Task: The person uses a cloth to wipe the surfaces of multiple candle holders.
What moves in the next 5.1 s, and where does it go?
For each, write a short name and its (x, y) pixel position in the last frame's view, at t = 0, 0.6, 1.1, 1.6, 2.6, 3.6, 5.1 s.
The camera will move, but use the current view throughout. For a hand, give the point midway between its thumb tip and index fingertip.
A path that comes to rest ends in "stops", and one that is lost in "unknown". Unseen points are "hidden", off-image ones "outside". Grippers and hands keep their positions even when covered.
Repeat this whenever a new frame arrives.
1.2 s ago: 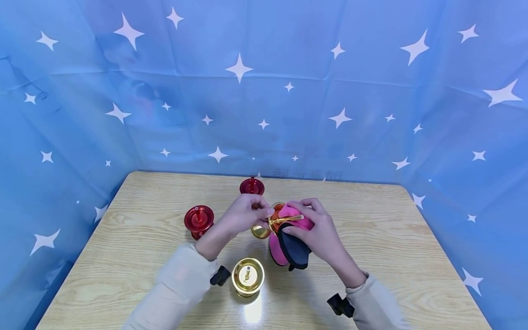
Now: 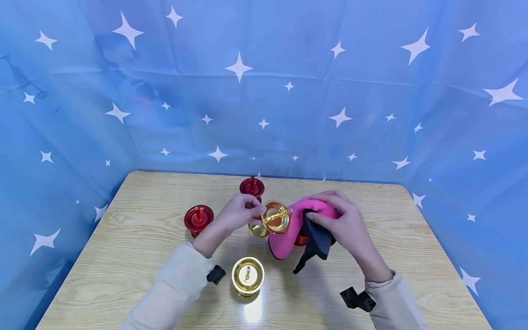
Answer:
pink and black cloth: (302, 227) (294, 229) (288, 229) (287, 229) (287, 229) (288, 231) (285, 233)
right hand: (314, 206) (299, 214) (297, 224) (294, 226) (296, 220) (298, 214) (293, 219)

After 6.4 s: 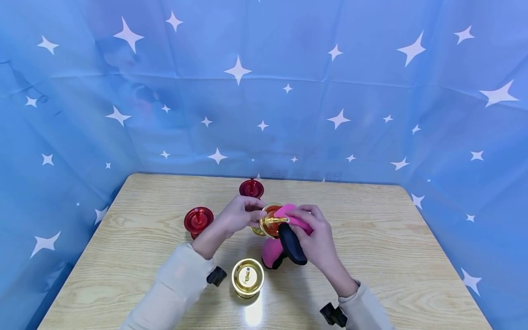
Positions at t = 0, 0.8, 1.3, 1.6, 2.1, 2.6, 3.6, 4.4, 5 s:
gold candle holder: (268, 221) (266, 215) (269, 213) (270, 211) (266, 231) (263, 213) (271, 206) stops
left hand: (273, 211) (269, 203) (273, 210) (272, 207) (275, 216) (261, 199) (275, 206) stops
right hand: (296, 220) (292, 220) (294, 218) (293, 218) (294, 220) (305, 212) (300, 210) (297, 208) (295, 209)

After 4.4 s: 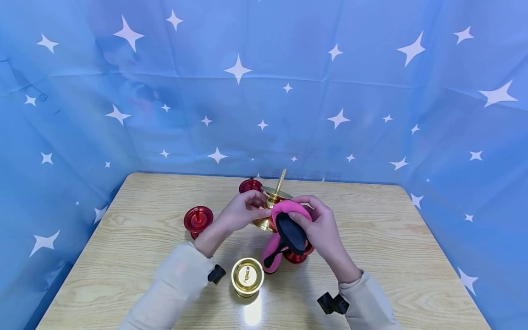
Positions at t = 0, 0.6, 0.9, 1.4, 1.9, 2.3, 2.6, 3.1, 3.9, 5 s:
pink and black cloth: (286, 231) (286, 232) (293, 221) (285, 223) stops
right hand: (297, 207) (295, 209) (308, 200) (296, 207) (296, 207) (295, 209) stops

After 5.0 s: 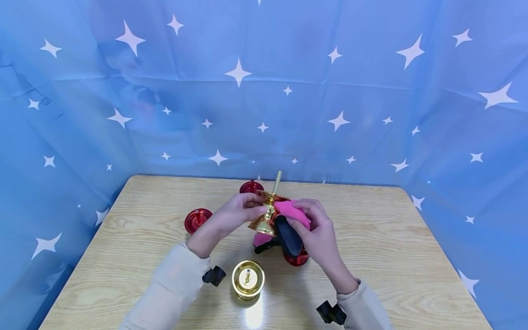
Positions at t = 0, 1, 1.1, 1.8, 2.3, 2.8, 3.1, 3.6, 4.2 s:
gold candle holder: (269, 212) (272, 215) (272, 216) (270, 216) (255, 203) (242, 219) (245, 228) (250, 228) (250, 234)
pink and black cloth: (287, 226) (288, 228) (288, 228) (286, 232) (298, 217) (347, 199) (349, 208) (343, 213) (346, 217)
left hand: (273, 206) (274, 206) (274, 207) (268, 199) (252, 197) (242, 215) (244, 224) (247, 224) (243, 210)
right hand: (296, 214) (298, 213) (297, 214) (293, 218) (317, 201) (370, 183) (373, 192) (368, 199) (367, 203)

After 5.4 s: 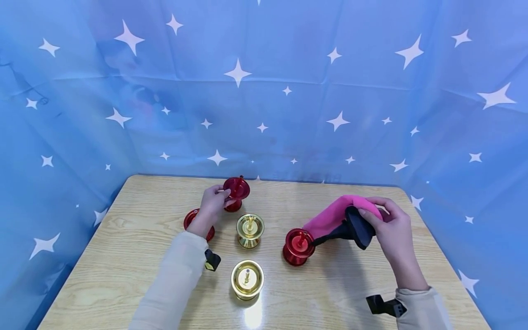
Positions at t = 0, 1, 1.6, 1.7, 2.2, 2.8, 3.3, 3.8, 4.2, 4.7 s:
pink and black cloth: (346, 220) (311, 210) (301, 232) (301, 233) (295, 235) (292, 237) (293, 233) (294, 234) (311, 223) (302, 228)
red candle holder: (235, 192) (278, 195) (278, 216) (278, 218) (276, 214) (275, 215) (277, 208) (274, 214) stops
left hand: (235, 189) (279, 189) (285, 210) (285, 210) (285, 210) (285, 211) (287, 208) (286, 207) (281, 205) (282, 207)
right hand: (369, 204) (332, 190) (312, 205) (307, 208) (298, 213) (294, 217) (298, 211) (298, 213) (321, 198) (304, 210)

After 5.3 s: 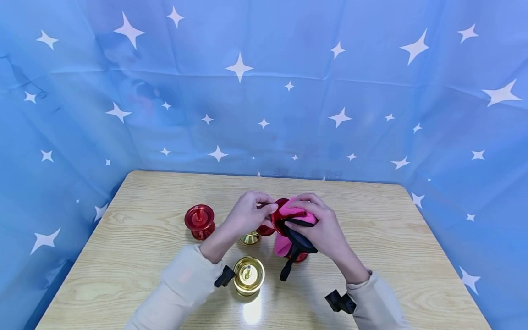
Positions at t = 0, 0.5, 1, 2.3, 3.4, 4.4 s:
pink and black cloth: (295, 230) (295, 230) (317, 218) (292, 215) stops
red candle holder: (275, 218) (274, 219) (277, 218) (274, 205) (275, 210) (272, 204)
left hand: (285, 208) (285, 208) (278, 205) (276, 196) (281, 196) (276, 191)
right hand: (292, 217) (293, 217) (321, 202) (301, 211) (302, 210) (302, 206)

